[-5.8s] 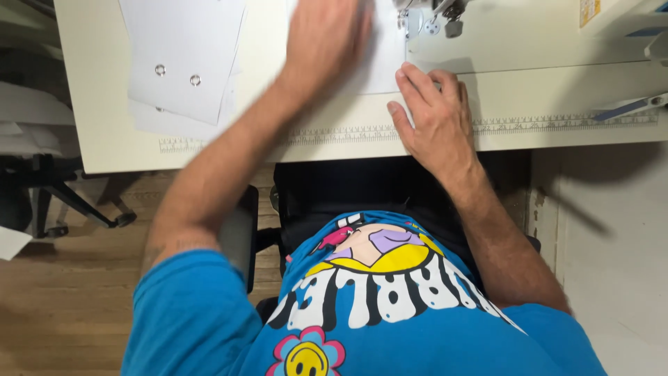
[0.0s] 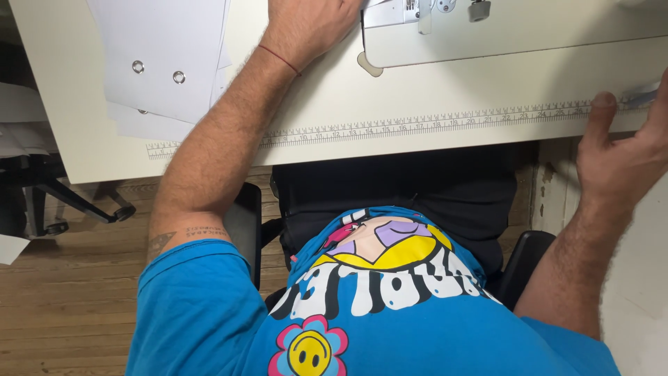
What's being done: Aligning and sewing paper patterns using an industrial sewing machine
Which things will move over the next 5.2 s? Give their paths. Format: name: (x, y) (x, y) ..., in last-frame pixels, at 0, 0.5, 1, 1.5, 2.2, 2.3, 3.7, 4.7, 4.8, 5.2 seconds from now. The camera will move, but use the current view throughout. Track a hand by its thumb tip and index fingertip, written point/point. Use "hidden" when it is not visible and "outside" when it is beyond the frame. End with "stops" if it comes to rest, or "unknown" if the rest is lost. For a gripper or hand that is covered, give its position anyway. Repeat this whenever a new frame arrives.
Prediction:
white pattern piece with two eyelets: hidden hidden outside outside (268, 108) stops
white pattern piece with two eyelets: (162, 50) (162, 50) (162, 50) (162, 50) (247, 110) (267, 104) outside outside outside outside

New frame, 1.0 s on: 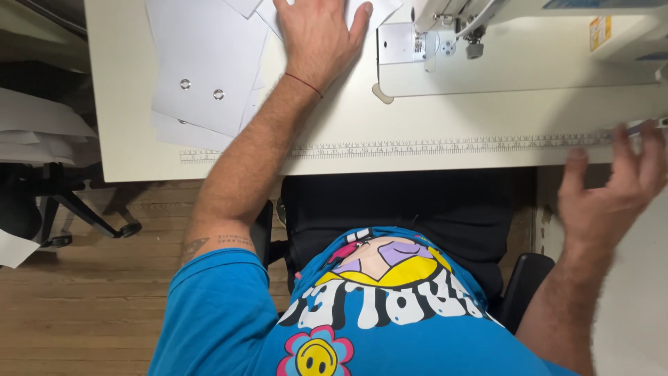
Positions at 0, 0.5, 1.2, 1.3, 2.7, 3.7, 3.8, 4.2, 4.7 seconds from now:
white pattern piece with two eyelets: (332, 13) outside (308, 84) stops
white pattern piece with two eyelets: (206, 65) (206, 65) (271, 129) (287, 128) outside outside outside outside (224, 365)
left hand: (368, 4)/outside outside (207, 135)/(215, 143) (204, 125)/(209, 134) outside outside outside outside outside
right hand: (576, 144)/(618, 124) (444, 154)/(456, 130) outside unknown

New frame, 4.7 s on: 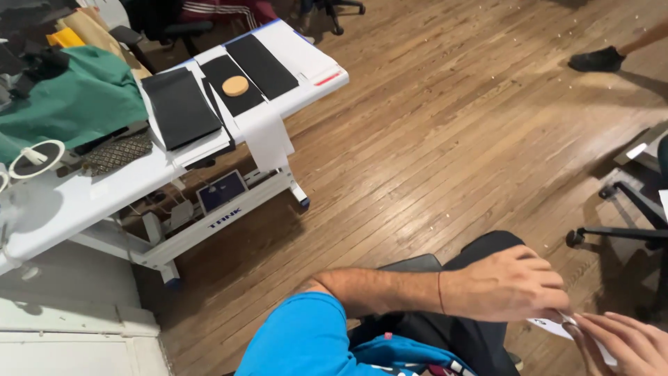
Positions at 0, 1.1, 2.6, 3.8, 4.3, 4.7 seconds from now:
white pattern piece with two eyelets: (558, 327) outside outside outside outside outside
left hand: (565, 316)/(554, 306) outside unknown
right hand: (578, 315)/(581, 314) outside outside outside outside outside

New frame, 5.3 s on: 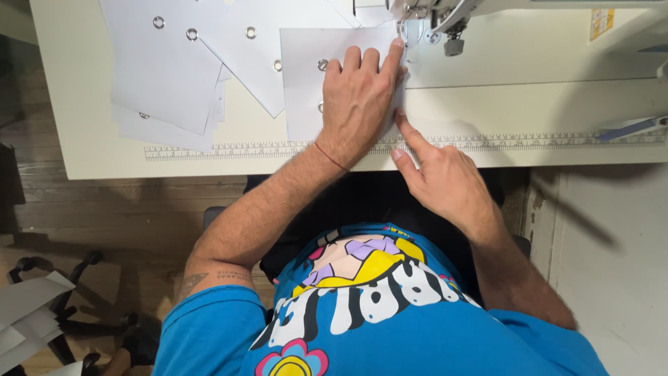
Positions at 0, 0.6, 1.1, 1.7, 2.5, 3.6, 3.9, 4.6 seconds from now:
left hand: (401, 66)/(393, 38) (400, 67)/(398, 33) (399, 69)/(402, 37) (407, 86)/(398, 60) (399, 95)/(390, 87) (404, 89)/(383, 89) stops
right hand: (398, 154)/(396, 112) (399, 156)/(398, 109) (389, 169)/(400, 120) (388, 170)/(400, 123) (582, 100)/(638, 70) (574, 94)/(613, 70) (573, 96)/(614, 69) (390, 162)/(401, 136)

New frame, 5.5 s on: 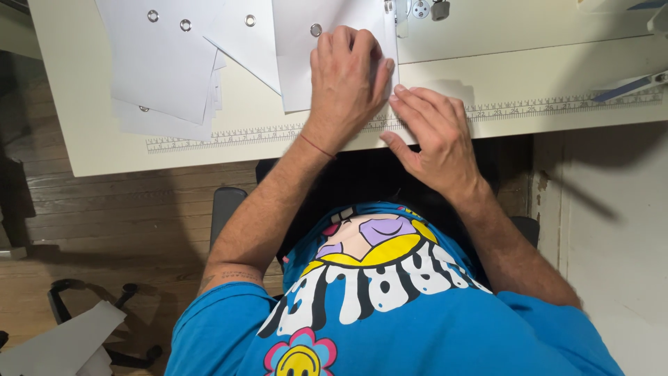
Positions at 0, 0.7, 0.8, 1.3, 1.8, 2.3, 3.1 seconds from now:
white pattern piece with two eyelets: (334, 50) (335, 50) (333, 50) (334, 51) (332, 43) (331, 36) (330, 32)
left hand: (388, 60)/(370, 57) (385, 72)/(388, 49) (384, 72)/(387, 49) (382, 72)/(389, 48) (381, 68)/(386, 48) (382, 60)/(385, 39) (379, 45)/(367, 6)
right hand: (379, 134)/(391, 99) (392, 98)/(401, 70) (393, 101)/(397, 73) (394, 102)/(391, 84) (393, 105)/(389, 81) (390, 101)/(390, 73) (387, 92)/(391, 57)

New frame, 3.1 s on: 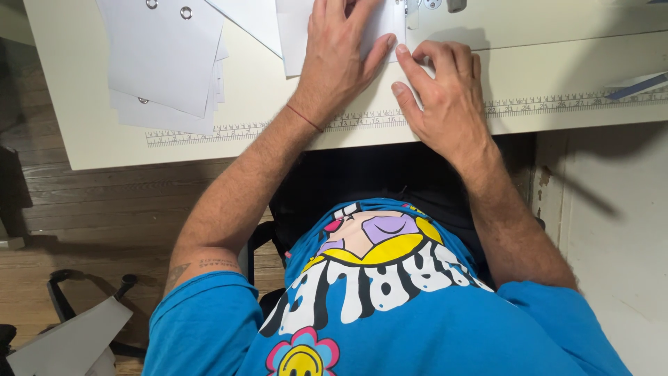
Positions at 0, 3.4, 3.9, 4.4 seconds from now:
right hand: (396, 85)/(402, 49) (586, 73)/(653, 48) (587, 82)/(649, 53) (535, 100)/(579, 67)

